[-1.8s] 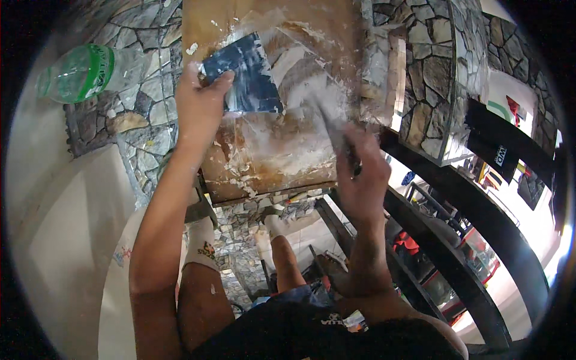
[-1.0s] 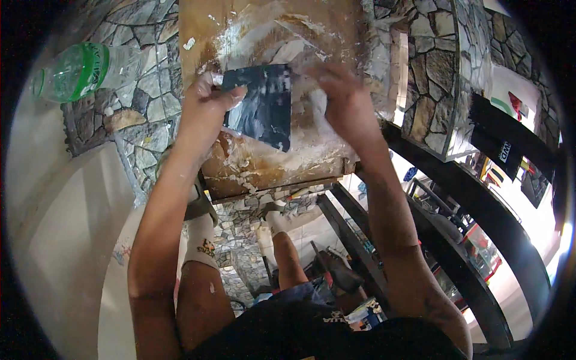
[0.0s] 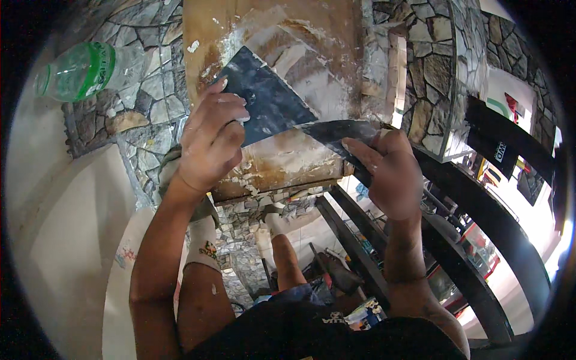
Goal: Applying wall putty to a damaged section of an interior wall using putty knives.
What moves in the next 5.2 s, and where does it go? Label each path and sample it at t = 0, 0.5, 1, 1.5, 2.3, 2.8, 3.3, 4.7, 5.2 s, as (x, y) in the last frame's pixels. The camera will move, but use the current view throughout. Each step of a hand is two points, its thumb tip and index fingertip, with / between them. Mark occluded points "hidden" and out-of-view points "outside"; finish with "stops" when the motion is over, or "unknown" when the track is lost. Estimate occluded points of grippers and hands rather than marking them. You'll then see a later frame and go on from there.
blue steel putty knife: (259, 101) (261, 104) (294, 126) (284, 82) (253, 64) (238, 56) (260, 77) (275, 107) (260, 167)
dark steel putty knife: (344, 139) (344, 133) (325, 91) (330, 81) (321, 74) (356, 105) (298, 77) (320, 117) (297, 88)
left hand: (235, 128)/(235, 131) (238, 129)/(239, 138) (276, 173)/(262, 169) (278, 88)/(275, 75) (311, 64)/(307, 50) (225, 50)/(214, 47) (253, 88)/(235, 75) (276, 140)/(273, 140) (248, 168)/(243, 153)
right hand: (363, 173)/(356, 140) (358, 163)/(356, 135) (371, 115)/(346, 94) (340, 109)/(339, 107) (311, 123)/(313, 111) (361, 119)/(373, 108) (299, 90)/(302, 68) (359, 138)/(342, 119) (323, 97)/(309, 86)

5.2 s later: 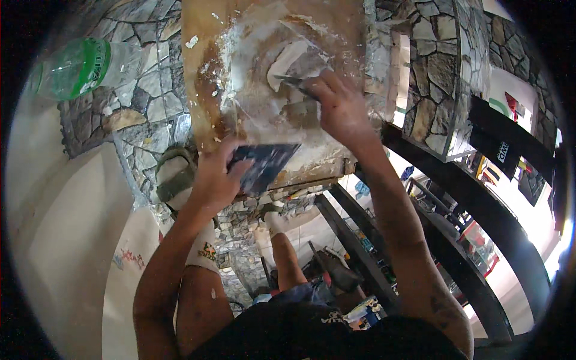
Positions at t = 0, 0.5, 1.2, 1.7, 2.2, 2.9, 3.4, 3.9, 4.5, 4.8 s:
blue steel putty knife: (261, 166) (248, 225) (243, 228) (249, 186) (250, 118) (224, 121) (207, 117) (200, 198) outside outside
dark steel putty knife: (299, 85) (279, 77) (291, 71) (318, 85) (298, 128) (324, 123) (338, 110) (314, 226) (338, 264) (343, 256)
left hand: (248, 167)/(243, 151) (245, 218)/(247, 203) (240, 218)/(245, 207) (235, 183)/(236, 159) (227, 118)/(243, 103) (192, 117)/(203, 121) (180, 135)/(182, 124) (154, 195)/(169, 178) outside outside
right hand: (326, 95)/(312, 83) (294, 104)/(291, 87) (315, 84)/(298, 73) (332, 94)/(317, 79) (304, 172)/(305, 144) (316, 161)/(352, 111) (345, 129)/(328, 86) (300, 241)/(289, 220) (338, 261)/(333, 252) (349, 257)/(344, 249)

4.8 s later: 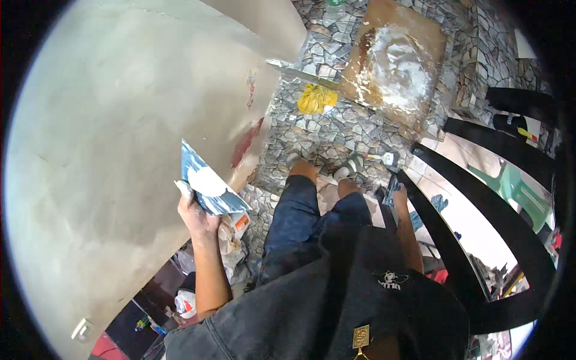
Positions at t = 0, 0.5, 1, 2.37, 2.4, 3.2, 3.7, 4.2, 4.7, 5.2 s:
blue steel putty knife: (209, 184) (231, 186) (263, 181) (200, 228) (203, 226) (282, 207) (303, 230) (306, 223) (308, 229) (237, 248)
dark steel putty knife: (390, 191) (386, 191) hidden (320, 176) (314, 183) (337, 223) (348, 232) (312, 239) (308, 251) (337, 255)
left hand: (180, 185)/(195, 172) (211, 182)/(221, 174) (244, 175)/(254, 160) (182, 229)/(189, 220) (185, 227)/(192, 217) (272, 202)/(275, 198) (292, 228)/(294, 222) (295, 217)/(296, 220) (300, 222)/(300, 225) (223, 255)/(228, 245)
right hand: (394, 193)/(393, 186) (387, 196)/(391, 181) (373, 251)/(376, 240) (332, 187)/(333, 174) (326, 191)/(327, 178) (339, 224)/(344, 218) (349, 232)/(354, 225) (319, 248)/(311, 237) (315, 257)/(307, 248) (338, 266)/(346, 247)

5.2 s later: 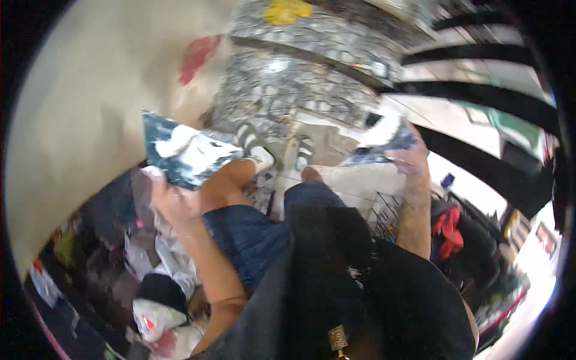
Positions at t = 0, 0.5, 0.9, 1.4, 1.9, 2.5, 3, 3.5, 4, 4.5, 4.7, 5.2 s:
blue steel putty knife: (184, 151) (215, 108) (176, 150) (171, 222) (199, 183) (236, 122) (253, 129) (270, 136) (269, 136) (269, 135) (269, 135) (275, 139)
dark steel putty knife: (383, 142) (361, 69) (352, 71) (274, 112) (241, 97) (252, 78) (235, 93) (222, 105) (218, 100) (216, 100) (212, 102) (225, 100)
left hand: (154, 171)/(165, 146) (195, 123)/(204, 116) (166, 165)/(181, 154) (165, 222)/(166, 215) (200, 179)/(198, 177) (224, 124)/(227, 120) (261, 125)/(268, 127) (265, 127)/(267, 132) (264, 128)/(264, 132) (263, 129)/(264, 130) (263, 129)/(264, 130) (268, 128)/(271, 132)
right hand: (393, 157)/(391, 125) (375, 87)/(368, 76) (363, 83)/(356, 71) (285, 118)/(280, 107) (240, 103)/(244, 93) (259, 78)/(255, 70) (242, 96)/(239, 93) (223, 107)/(222, 97) (218, 104)/(223, 98) (214, 106)/(219, 98) (211, 108)/(216, 99) (224, 108)/(226, 101)

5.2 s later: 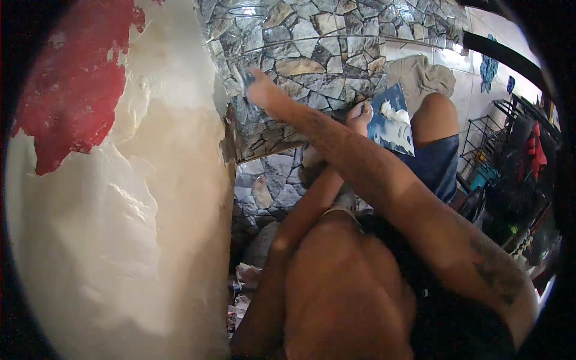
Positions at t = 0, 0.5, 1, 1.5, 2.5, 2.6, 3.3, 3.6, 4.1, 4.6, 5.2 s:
blue steel putty knife: (392, 119) (390, 120) (391, 122) (390, 121) (347, 61) (350, 41) (359, 66) (388, 83) (391, 106) stops
dark steel putty knife: (242, 81) (225, 90) (221, 89) (216, 97) (490, 39) (456, 45) (440, 23) (255, 59) (223, 84) (216, 88) (208, 97)
left hand: (368, 101)/(374, 105) (368, 103)/(373, 110) (371, 104)/(374, 107) (370, 107)/(376, 107) (327, 65)/(324, 51) (314, 38)/(323, 34) (352, 72)/(343, 65) (366, 103)/(370, 99) (374, 99)/(376, 106) (376, 95)/(376, 98) (375, 96)/(379, 93)
right hand: (252, 96)/(245, 81) (233, 95)/(231, 90) (226, 93)/(229, 79) (224, 106)/(220, 85) (494, 69)/(496, 49) (458, 70)/(468, 46) (430, 34)/(432, 10) (259, 60)/(257, 59) (230, 92)/(229, 78) (220, 95)/(224, 74) (213, 108)/(216, 79)

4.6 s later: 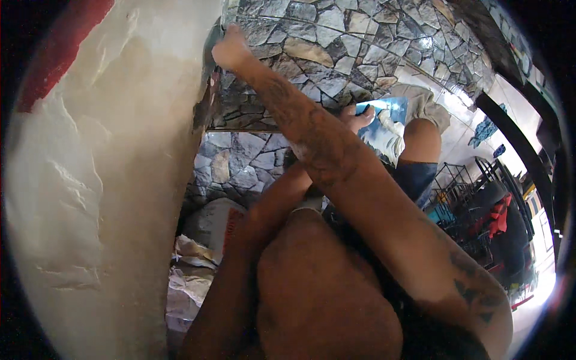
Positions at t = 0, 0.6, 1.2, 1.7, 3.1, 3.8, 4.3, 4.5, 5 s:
blue steel putty knife: (383, 126) (382, 127) (379, 119) (377, 55) (345, 62) (330, 45) (368, 121) (388, 140) (389, 139)
dark steel putty knife: (214, 41) (201, 49) (217, 118) (459, 92) (370, 53) (364, 80) (315, 59) (250, 75) (240, 80)
left hand: (375, 111)/(373, 114) (374, 113)/(379, 110) (358, 102)/(365, 99) (351, 33)/(356, 32) (336, 24)/(323, 34) (323, 15)/(315, 28) (358, 84)/(358, 80) (382, 123)/(382, 127) (383, 119)/(386, 124)
right hand: (216, 50)/(229, 30) (202, 62)/(219, 32) (269, 170)/(245, 83) (449, 115)/(456, 107) (385, 69)/(362, 41) (390, 92)/(357, 66) (330, 88)/(325, 36) (249, 81)/(242, 55) (240, 87)/(232, 66)

